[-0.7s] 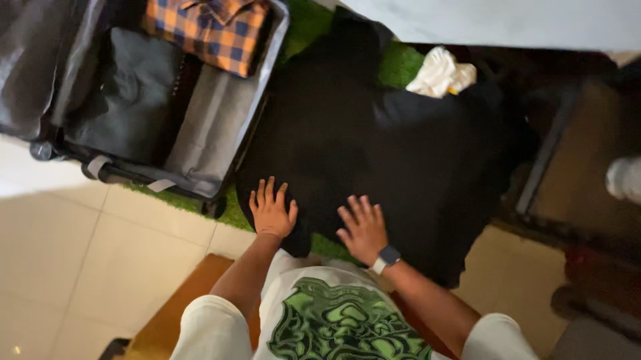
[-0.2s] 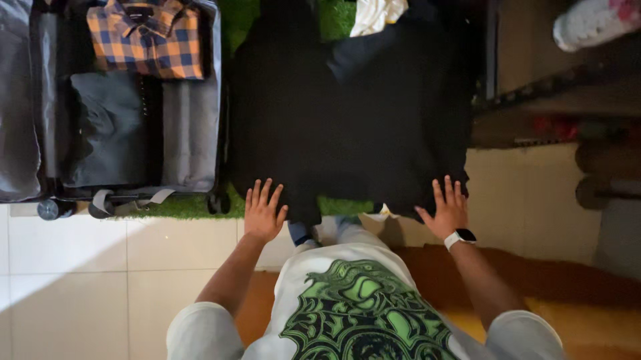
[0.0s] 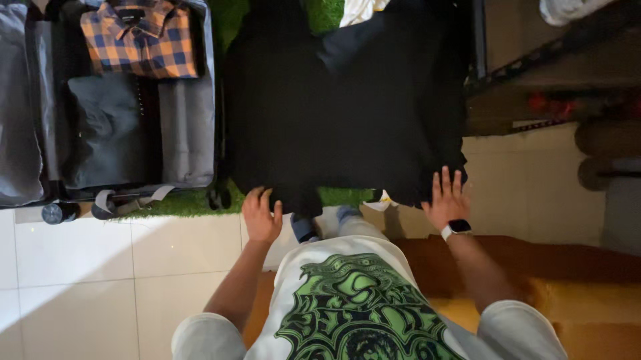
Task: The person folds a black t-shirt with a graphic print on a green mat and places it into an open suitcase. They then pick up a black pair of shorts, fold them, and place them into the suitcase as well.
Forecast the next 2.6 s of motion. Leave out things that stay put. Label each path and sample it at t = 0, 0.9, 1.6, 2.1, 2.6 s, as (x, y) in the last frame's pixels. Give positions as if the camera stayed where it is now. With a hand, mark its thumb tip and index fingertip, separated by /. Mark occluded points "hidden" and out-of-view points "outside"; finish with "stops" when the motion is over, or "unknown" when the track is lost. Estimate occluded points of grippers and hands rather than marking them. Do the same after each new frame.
black t-shirt: (343, 112) (332, 125) (331, 124) (334, 121) (329, 121)
left hand: (277, 202)/(269, 190) (279, 206)/(282, 212) (270, 209)/(265, 206) (263, 214)/(264, 214) (262, 225)/(265, 225)
right hand: (424, 204)/(437, 173) (414, 186)/(412, 174) (433, 183)/(429, 176) (440, 180)/(434, 174) (447, 181)/(444, 174)

